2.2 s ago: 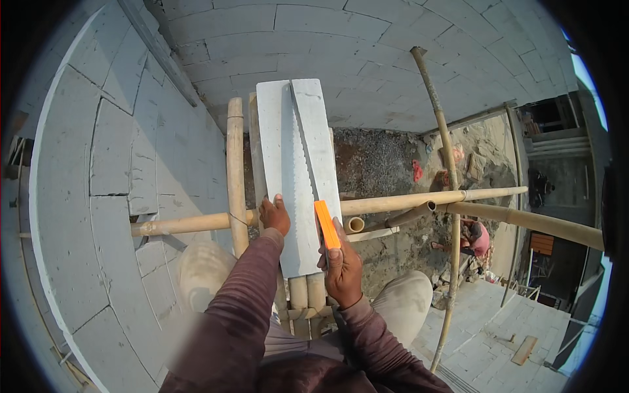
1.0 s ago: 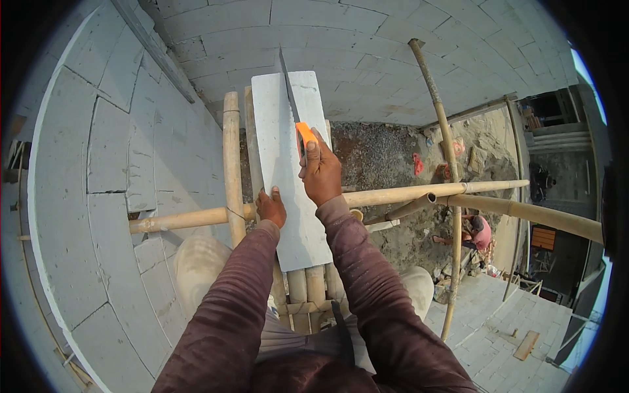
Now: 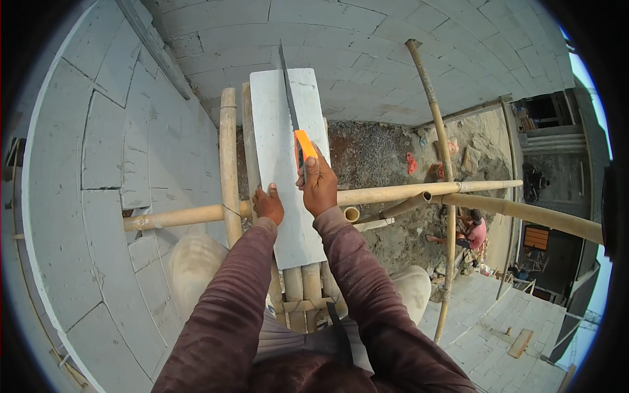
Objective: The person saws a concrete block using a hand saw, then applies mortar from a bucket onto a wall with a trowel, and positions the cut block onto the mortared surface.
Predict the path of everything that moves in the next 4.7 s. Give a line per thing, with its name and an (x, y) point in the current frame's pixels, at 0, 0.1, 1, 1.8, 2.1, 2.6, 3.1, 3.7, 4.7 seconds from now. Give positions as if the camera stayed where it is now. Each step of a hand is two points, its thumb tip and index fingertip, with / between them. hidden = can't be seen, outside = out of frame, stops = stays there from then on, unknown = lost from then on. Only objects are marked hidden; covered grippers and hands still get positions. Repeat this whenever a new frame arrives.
hand saw with orange handle: (294, 116) (284, 153) (289, 132) (286, 131) (288, 156) (288, 153) (288, 150) (290, 188) (287, 186)
left hand: (273, 184)/(258, 187) (258, 187)/(245, 190) (268, 185)/(254, 188) (269, 176)/(246, 157) (262, 202)/(253, 160) (265, 208)/(255, 159) (267, 209)/(256, 160) (261, 210)/(249, 161) (260, 211)/(249, 162)
right hand: (310, 161)/(310, 146) (305, 213)/(304, 193) (310, 188)/(308, 173) (286, 170)/(298, 155) (294, 207)/(303, 189) (295, 205)/(302, 188) (295, 200)/(302, 184) (302, 250)/(307, 232) (300, 251)/(305, 233)

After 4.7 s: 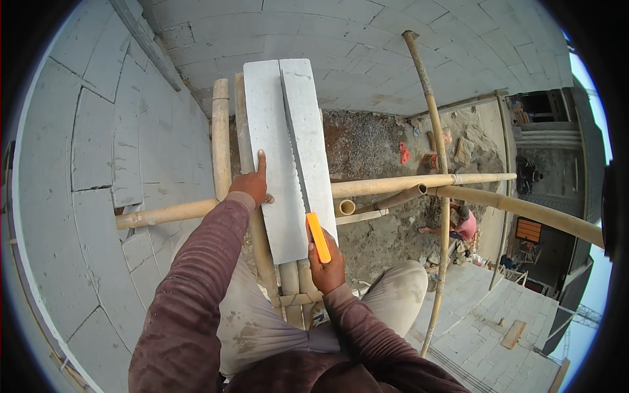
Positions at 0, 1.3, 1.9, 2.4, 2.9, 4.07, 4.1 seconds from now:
hand saw with orange handle: (300, 177) (315, 97) (312, 93) (312, 92) (317, 93) (299, 173) (301, 190)
left hand: (270, 201)/(259, 151) (283, 202)/(273, 151) (284, 200)/(272, 149) (285, 199)/(274, 149) (291, 198)/(281, 148) (269, 199)/(256, 149) (264, 200)/(251, 150)
right hand: (312, 244)/(317, 225) (316, 113)/(326, 108) (307, 108)/(317, 107) (314, 108)/(322, 108) (323, 110)/(334, 105) (305, 188)/(310, 172) (303, 201)/(307, 183)

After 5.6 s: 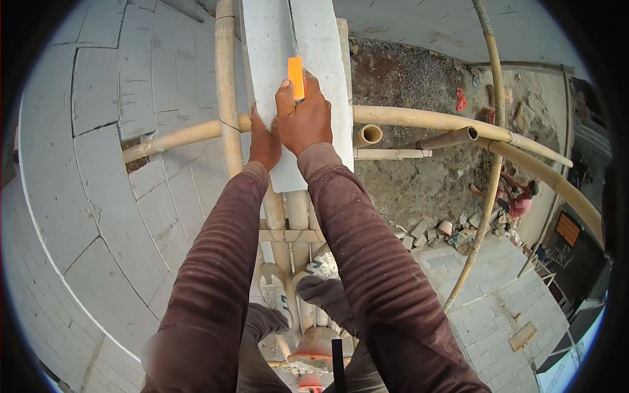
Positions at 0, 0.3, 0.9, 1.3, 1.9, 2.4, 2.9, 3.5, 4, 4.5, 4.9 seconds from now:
hand saw with orange handle: (294, 47) (292, 38) (311, 110) (314, 171) (314, 121) (315, 131) (316, 150) (319, 187) (320, 168) (294, 117) (282, 85)
left hand: (279, 120)/(258, 106) (281, 112)/(255, 99) (288, 105)/(263, 93) (281, 105)/(256, 94) unknown
right hand: (284, 84)/(299, 77) (294, 77)/(305, 73) (327, 176)/(327, 157) (325, 257)/(330, 229) (325, 203)/(331, 182) (326, 217)/(330, 198) (326, 233)/(331, 211) (323, 268)/(327, 248) (325, 260)/(334, 240) (300, 196)/(321, 163) (292, 158)/(314, 126)

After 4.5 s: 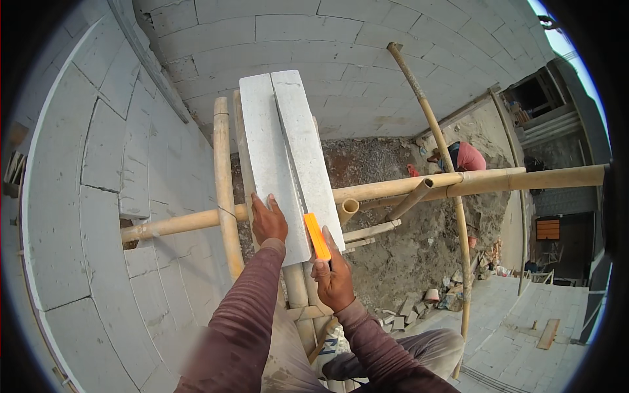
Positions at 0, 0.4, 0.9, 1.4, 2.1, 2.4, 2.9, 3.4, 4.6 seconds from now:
hand saw with orange handle: (299, 192) (291, 164) (296, 181) (292, 190) (298, 155) (304, 192) (303, 200) (302, 205) (301, 180)
right hand: (312, 256)/(323, 229) (306, 218)/(315, 197) (314, 248)/(322, 223) (315, 271)/(323, 240) (302, 188)/(310, 175) (315, 251)/(324, 222) (323, 261)/(328, 235) (322, 275)/(329, 244) (313, 237)/(321, 215)

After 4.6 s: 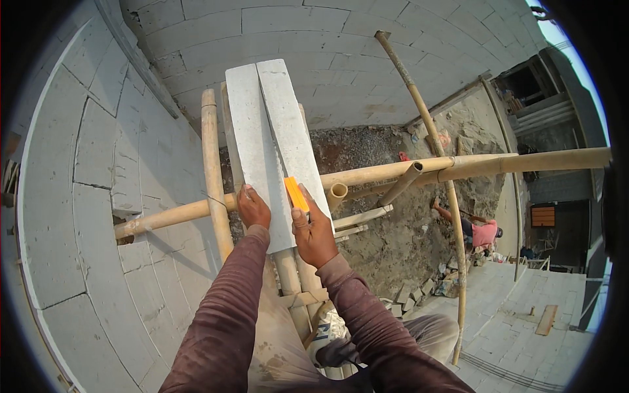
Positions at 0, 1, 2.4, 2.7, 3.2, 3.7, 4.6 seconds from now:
hand saw with orange handle: (282, 165) (281, 156) (289, 172) (296, 239) (296, 219) (285, 179) (282, 159)
left hand: (250, 185)/(250, 186) (250, 183)/(250, 182) (249, 182)/(248, 181) (245, 184)/(244, 183) (246, 182)/(246, 182) (248, 185)/(243, 186) (239, 191)/(233, 192)
right hand: (296, 221)/(304, 200) (302, 211)/(305, 194) (307, 229)/(308, 213) (322, 316)/(321, 294) (322, 304)/(321, 285) (301, 239)/(307, 219) (298, 212)/(309, 183)

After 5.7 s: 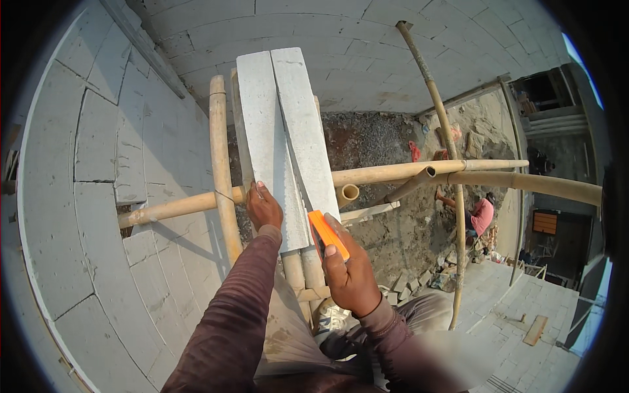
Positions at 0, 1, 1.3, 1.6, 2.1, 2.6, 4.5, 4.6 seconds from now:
hand saw with orange handle: (302, 187) (292, 157) (292, 193) (296, 131) (295, 147) (295, 147) (300, 187) (301, 193)
right hand: (312, 257)/(321, 225) (306, 190)/(319, 170) (304, 238)/(318, 209) (301, 150)/(313, 141) (299, 169)/(308, 160) (300, 174)/(312, 161) (310, 242)/(316, 225) (309, 234)/(315, 218)

